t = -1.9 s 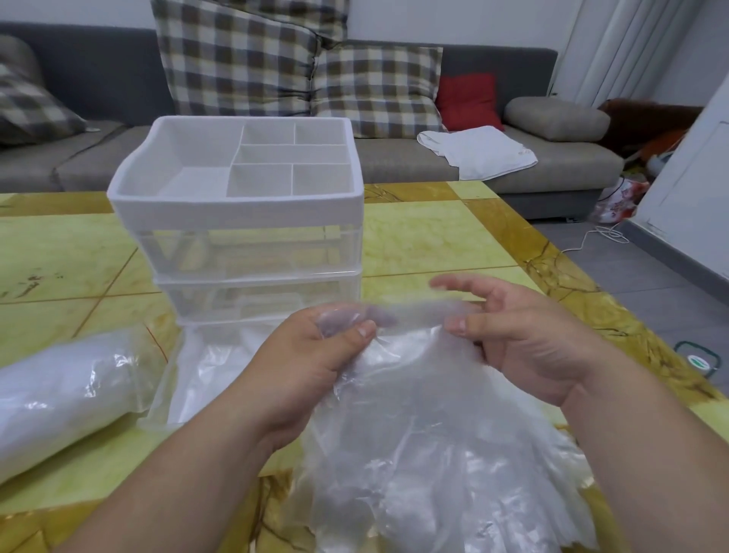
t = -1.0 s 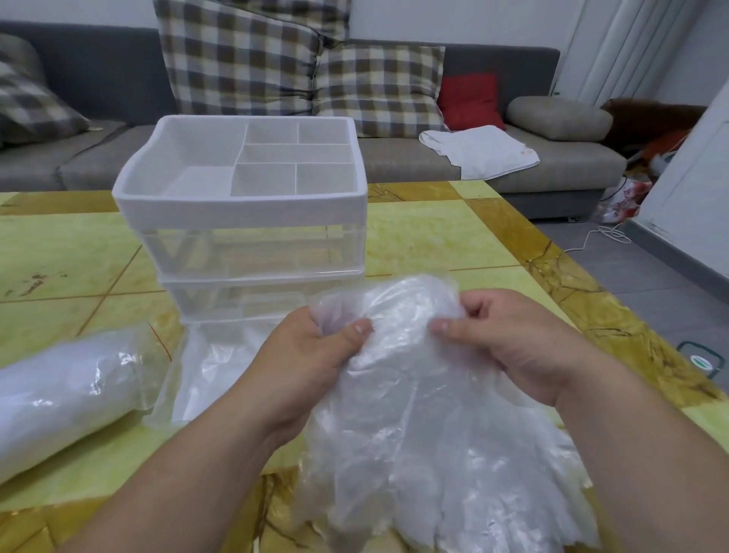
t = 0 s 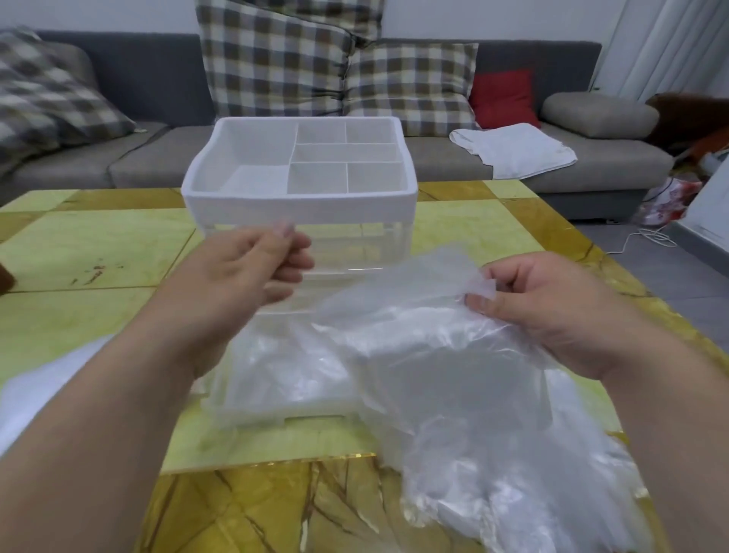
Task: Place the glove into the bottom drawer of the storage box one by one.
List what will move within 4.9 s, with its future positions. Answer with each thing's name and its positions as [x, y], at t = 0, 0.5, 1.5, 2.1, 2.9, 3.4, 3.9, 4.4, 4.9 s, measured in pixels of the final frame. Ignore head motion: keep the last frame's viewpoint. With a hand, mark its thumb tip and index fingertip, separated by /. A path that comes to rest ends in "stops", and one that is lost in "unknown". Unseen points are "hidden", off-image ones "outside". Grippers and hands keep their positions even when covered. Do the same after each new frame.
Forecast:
clear plastic glove: [439, 359] [344, 347] [272, 348] [289, 355] [302, 362] [308, 361] [319, 357] [314, 347] [308, 357]
left hand: [305, 220]/[312, 248] [369, 288]/[375, 301] [232, 335]/[237, 348] [277, 353]/[303, 346] [336, 383]/[333, 334] [356, 398]/[330, 339] [355, 398]/[325, 330] [340, 388]/[325, 341] [354, 390]/[328, 343]
right hand: [458, 300]/[470, 312] [443, 244]/[435, 225] [337, 363]/[310, 355] [335, 377]/[306, 367] [331, 372]/[324, 358] [357, 349]/[351, 356] [387, 397]/[376, 409] [327, 387]/[349, 400] [351, 368]/[358, 373]

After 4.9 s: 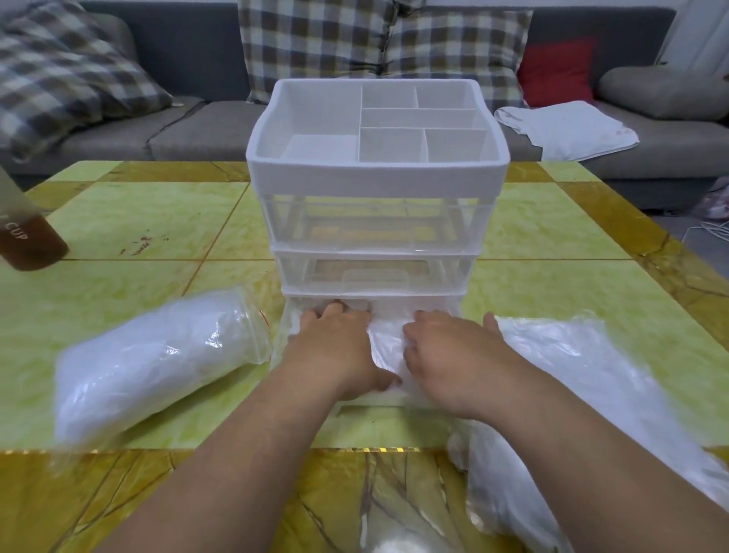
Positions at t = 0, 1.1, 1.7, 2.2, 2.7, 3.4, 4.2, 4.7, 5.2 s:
clear plastic glove: [387, 345] [484, 364] [484, 364] [484, 364] [484, 364] hidden hidden hidden hidden
clear plastic glove: hidden hidden [599, 441] [599, 441] [602, 434] [589, 409] [553, 396] [548, 394] [571, 384]
left hand: [410, 380]/[377, 327] [411, 343]/[408, 361] [490, 399]/[469, 371] [595, 480]/[589, 417] [613, 497]/[617, 415] [552, 313]/[534, 321] [502, 310]/[512, 315] [500, 308]/[501, 316] [506, 310]/[507, 314]
right hand: [408, 357]/[417, 362] [541, 306]/[508, 307] [646, 337]/[633, 348] [645, 331]/[644, 344] [584, 377]/[632, 382] [647, 325]/[624, 331] [603, 309]/[587, 306] [604, 337]/[563, 299] [599, 267]/[589, 295]

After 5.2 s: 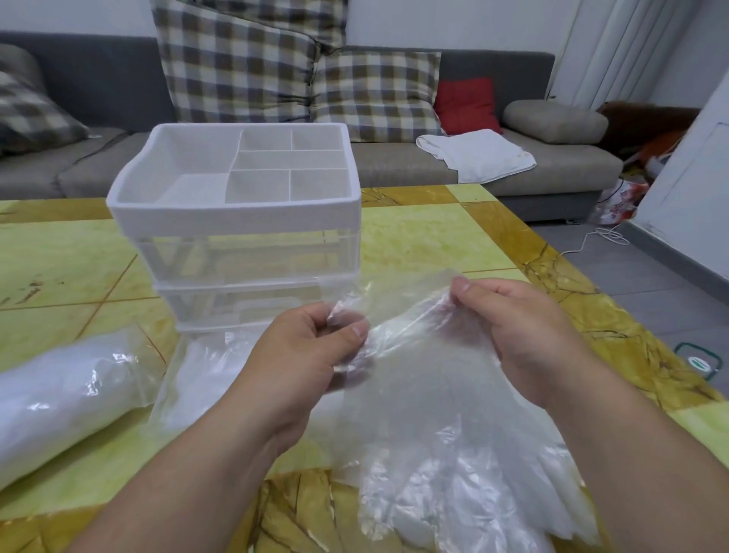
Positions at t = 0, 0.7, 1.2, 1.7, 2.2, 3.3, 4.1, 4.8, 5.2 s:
clear plastic glove: [421, 388] [427, 381] [423, 386] [416, 398] [419, 396] [378, 395] [381, 378] [340, 403] [316, 408]
left hand: [370, 327]/[367, 331] [388, 325]/[375, 327] [369, 335]/[371, 340] [378, 328]/[381, 332] [394, 318]/[376, 335] [332, 290]/[316, 235] [319, 292]/[320, 261] [322, 343]/[333, 355] [309, 344]/[319, 358]
right hand: [446, 282]/[438, 307] [468, 288]/[454, 288] [459, 284]/[457, 299] [445, 301]/[439, 306] [446, 293]/[438, 299] [418, 318]/[414, 334] [433, 306]/[418, 311] [508, 326]/[504, 331] [489, 346]/[499, 357]

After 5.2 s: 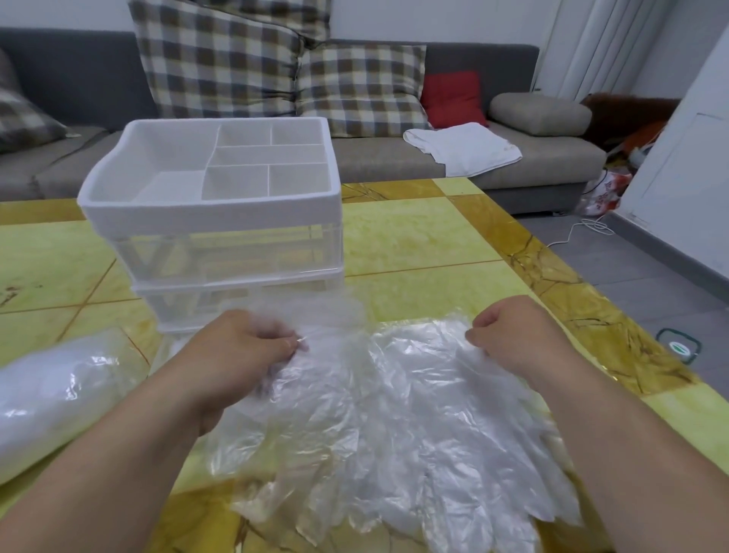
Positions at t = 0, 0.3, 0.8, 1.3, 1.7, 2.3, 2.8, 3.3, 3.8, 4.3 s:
clear plastic glove: [302, 405] [303, 402] [304, 405] [367, 402] [394, 390] [409, 390] [415, 390] [410, 381] [398, 384] [369, 380]
clear plastic glove: [456, 416] [462, 413] [441, 408] [435, 383] [436, 365] [426, 377] [427, 377] [418, 380] [407, 383] [378, 380]
left hand: [294, 341]/[305, 354] [296, 342]/[305, 355] [299, 340]/[311, 352] [365, 354]/[377, 361] [371, 344]/[388, 344] [370, 341]/[388, 356] [371, 348]/[388, 362] [367, 324]/[370, 320] [337, 311]/[325, 288] [304, 297]/[283, 239]
right hand: [475, 337]/[485, 348] [466, 343]/[478, 345] [465, 336]/[471, 341] [454, 291]/[443, 297] [459, 269]/[435, 259] [430, 293]/[414, 294] [473, 237]/[417, 284] [430, 295]/[418, 307] [414, 312]/[409, 315] [432, 304]/[419, 313]

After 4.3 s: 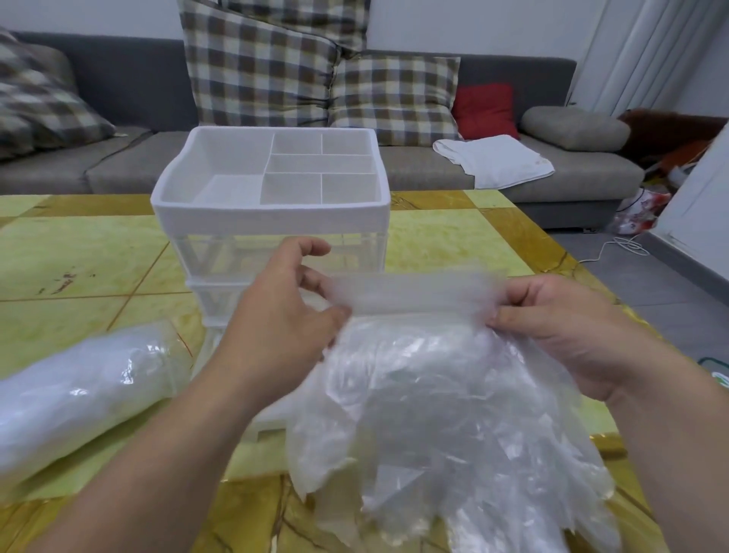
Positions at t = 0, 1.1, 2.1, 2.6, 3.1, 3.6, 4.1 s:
clear plastic glove: [410, 388] [318, 384] [268, 355] [268, 361] [282, 374] [292, 371] [294, 368]
clear plastic glove: [427, 388] [329, 383] [274, 355] [273, 360] [282, 374] [292, 371] [294, 368]
left hand: [350, 302]/[333, 245] [293, 304]/[288, 322] [231, 345]/[234, 354] [220, 343]/[222, 353] [280, 363]/[299, 366] [311, 398]/[306, 349] [321, 404]/[306, 345]
right hand: [475, 317]/[462, 325] [452, 277]/[448, 284] [300, 356]/[304, 380] [316, 374]/[311, 369] [309, 380]/[293, 364] [327, 343]/[321, 344] [336, 352]/[329, 360]

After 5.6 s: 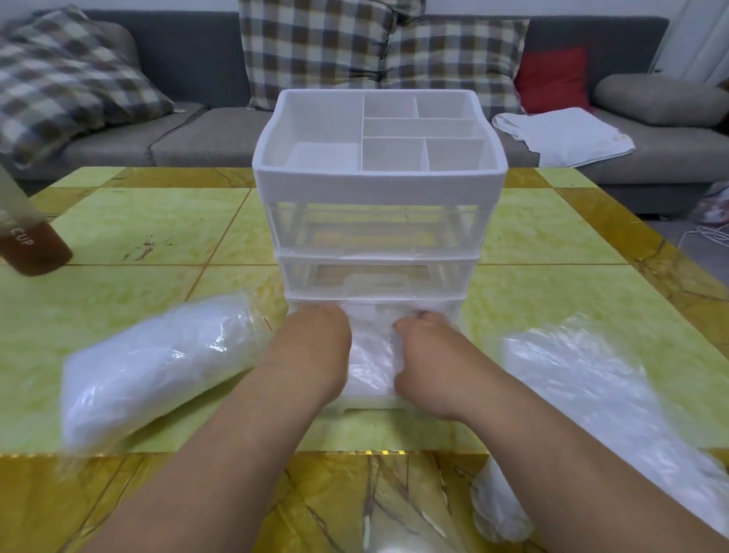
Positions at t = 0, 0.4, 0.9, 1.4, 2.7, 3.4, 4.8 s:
clear plastic glove: [374, 351] [416, 357] [416, 357] [416, 357] hidden hidden hidden
clear plastic glove: [374, 351] [416, 357] [416, 357] [416, 357] hidden hidden hidden
clear plastic glove: hidden hidden [604, 441] [595, 434] [597, 383] [535, 354] [527, 371]
left hand: [320, 345]/[329, 337] [336, 319]/[354, 326] [534, 403]/[530, 383] [505, 454]/[492, 434] [519, 311]/[513, 289] [482, 299]/[488, 295] [498, 311]/[490, 268]
right hand: [411, 367]/[397, 346] [450, 326]/[437, 331] [625, 363]/[636, 366] [593, 372]/[655, 373] [610, 302]/[613, 315] [609, 320]/[590, 308] [568, 308]/[566, 313]

